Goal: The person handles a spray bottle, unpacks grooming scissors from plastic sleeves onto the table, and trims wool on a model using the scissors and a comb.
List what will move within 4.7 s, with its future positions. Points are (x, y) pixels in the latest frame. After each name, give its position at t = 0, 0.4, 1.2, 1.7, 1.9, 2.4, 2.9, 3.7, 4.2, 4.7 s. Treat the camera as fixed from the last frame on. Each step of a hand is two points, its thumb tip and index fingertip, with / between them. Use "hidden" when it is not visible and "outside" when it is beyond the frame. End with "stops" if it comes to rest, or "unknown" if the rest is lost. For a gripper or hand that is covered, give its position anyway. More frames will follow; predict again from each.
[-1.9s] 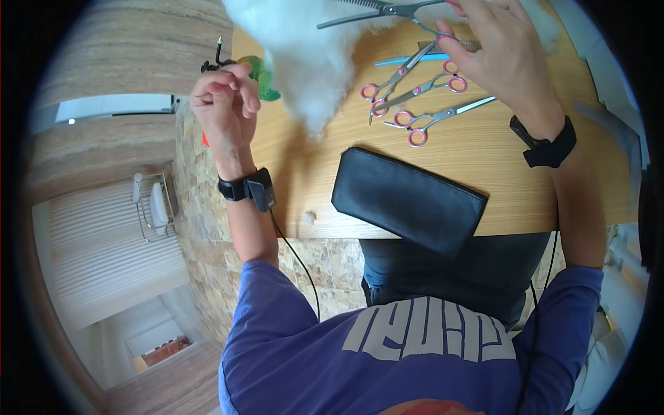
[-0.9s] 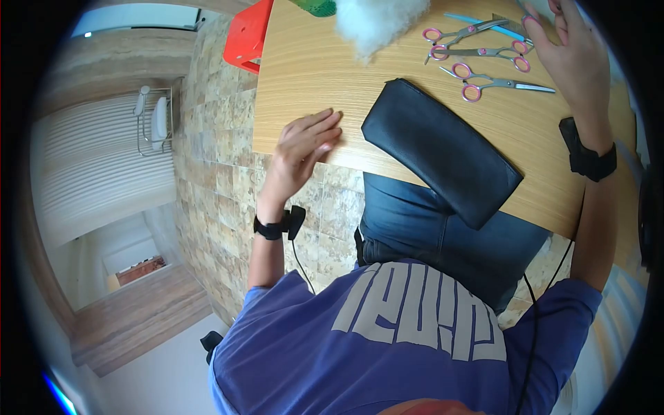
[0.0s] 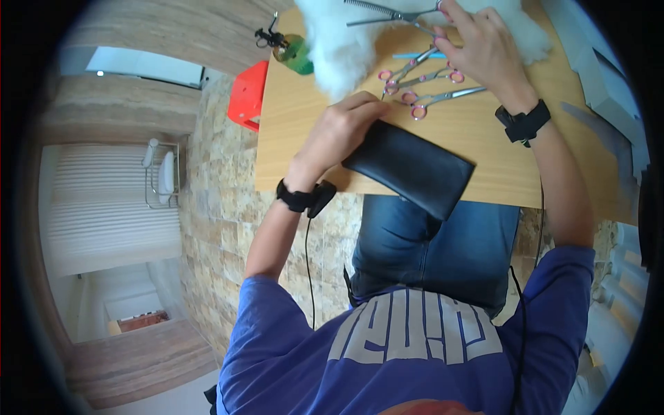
thinning scissors with pink rings: (398, 16) (407, 14) (404, 13) (404, 14) (403, 15) (412, 20) (411, 17) (406, 16) (405, 17) (413, 24)
left hand: (377, 115)/(382, 107) (401, 97)/(413, 89) (275, 94)/(272, 110) (325, 97)/(314, 110) (341, 94)/(326, 102) (291, 117)/(284, 125) (270, 117)/(276, 120) (283, 108)/(287, 105) (295, 101)/(296, 96) (304, 121)/(311, 104)

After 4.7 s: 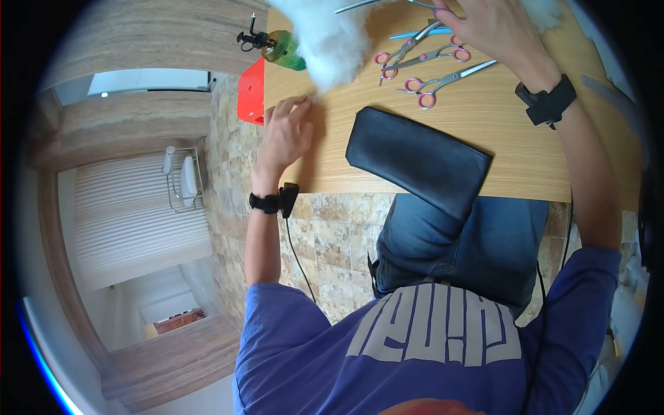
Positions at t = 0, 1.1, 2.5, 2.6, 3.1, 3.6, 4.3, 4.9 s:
thinning scissors with pink rings: (399, 1) outside outside outside (396, 23) (393, 20) (394, 28) (397, 31)
small white wool tuft: (313, 100) (298, 80) hidden hidden hidden hidden hidden hidden
left hand: (305, 121)/(310, 102) (312, 104)/(300, 87) (298, 54)/(299, 61) (288, 39)/(295, 46) (305, 32)/(318, 38) (299, 33)/(320, 19) stops
right hand: (446, 9)/outside (444, 6)/outside (433, 12)/outside (445, 15)/outside (438, 28)/outside (431, 19)/outside (430, 21)/(419, 9) (429, 20)/(419, 11)

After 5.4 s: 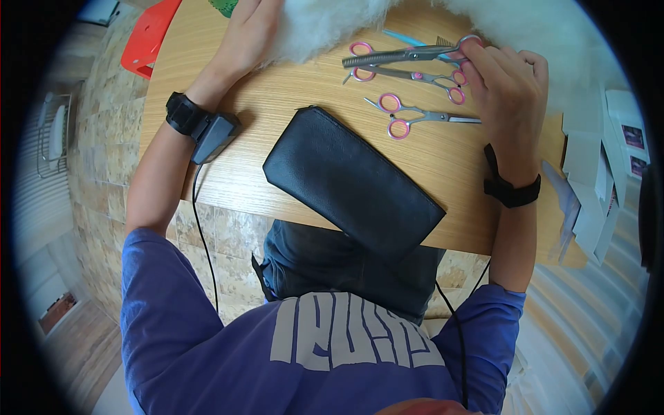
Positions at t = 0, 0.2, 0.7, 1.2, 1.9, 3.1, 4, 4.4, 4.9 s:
thinning scissors with pink rings: (413, 54) (400, 70) (420, 30) (423, 24) (418, 23) (415, 21) (415, 25) (419, 23) (411, 23)
right hand: (465, 61)/(465, 46) (456, 68)/(458, 56) (458, 65)/(473, 34) (456, 57)/(473, 24) (469, 49)/(472, 37) (456, 56)/(469, 28) (462, 54)/(467, 42) (453, 62)/(466, 32) (455, 59)/(465, 39)

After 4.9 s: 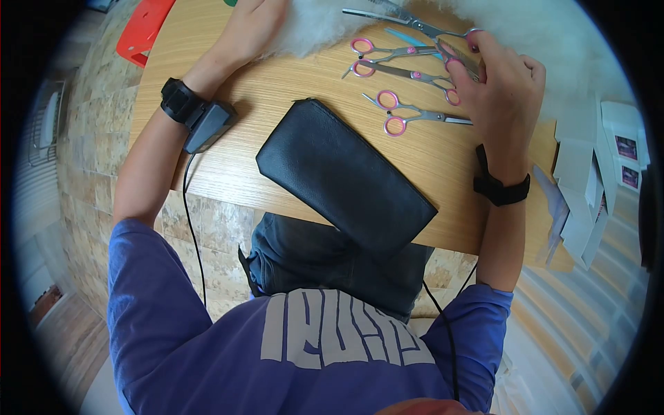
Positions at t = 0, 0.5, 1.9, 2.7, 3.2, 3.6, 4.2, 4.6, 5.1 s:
thinning scissors with pink rings: (416, 24) (418, 30) (401, 77) (395, 57) (430, 48) (421, 53) (434, 34) (438, 26) (438, 31)
left hand: outside outside outside (370, 62)/(384, 45) outside (186, 32)/(186, 22) (214, 50)/outside (325, 36)/outside (333, 21)/outside
right hand: (456, 61)/(468, 43) (463, 57)/(467, 48) (430, 83)/(445, 54) (456, 80)/(481, 68) (466, 67)/(499, 60) (460, 65)/(491, 50) (466, 69)/(499, 48) (467, 66)/(499, 43) (475, 57)/(499, 46)

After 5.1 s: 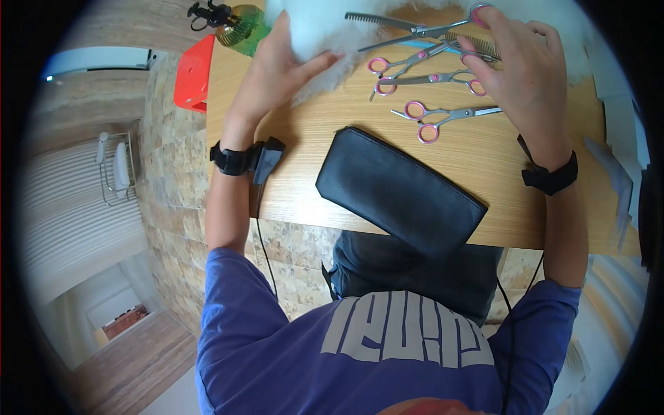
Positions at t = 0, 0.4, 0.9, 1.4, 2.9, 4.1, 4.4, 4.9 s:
thinning scissors with pink rings: (420, 31) (443, 24) (408, 27) (404, 38) (390, 77) (400, 56) (400, 55) (393, 67)
left hand: (337, 55)/(320, 14) (334, 54)/outside (333, 54)/(314, 3) (329, 53)/(311, 2) (343, 91)/(348, 68) (305, 47)/(319, 38) (300, 46)/(315, 37) (336, 85)/(352, 52)
right hand: (467, 40)/(477, 20) (462, 43)/(470, 36) (461, 53)/(464, 38) (458, 58)/(460, 43) (445, 74)/(451, 56) (458, 58)/(461, 41) (457, 57)/(460, 40) (454, 63)/(457, 46)

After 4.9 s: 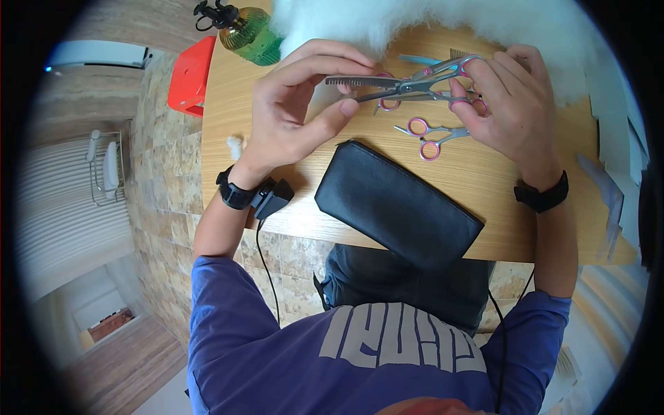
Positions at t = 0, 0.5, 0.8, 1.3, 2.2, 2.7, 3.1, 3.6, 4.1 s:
thinning scissors with pink rings: (405, 87) (404, 81) (410, 73) (414, 78) (406, 102) (398, 109) (400, 102) (403, 88) (413, 72)
left hand: (349, 101)/(367, 69) (351, 84)/(358, 71) (338, 77)/(342, 65) (319, 67)/(337, 74) (383, 135)/(396, 103) (395, 120)/(394, 105) (389, 118)/(391, 106) (373, 105)/(377, 95) (354, 89)/(359, 81)
right hand: (461, 85)/(468, 70) (465, 83)/(470, 72) (466, 81)/(472, 66) (466, 83)/(477, 68) (451, 98)/(460, 71) (450, 97)/(452, 81) (453, 95)/(458, 77) (462, 99)/(461, 67) (473, 95)/(468, 53)

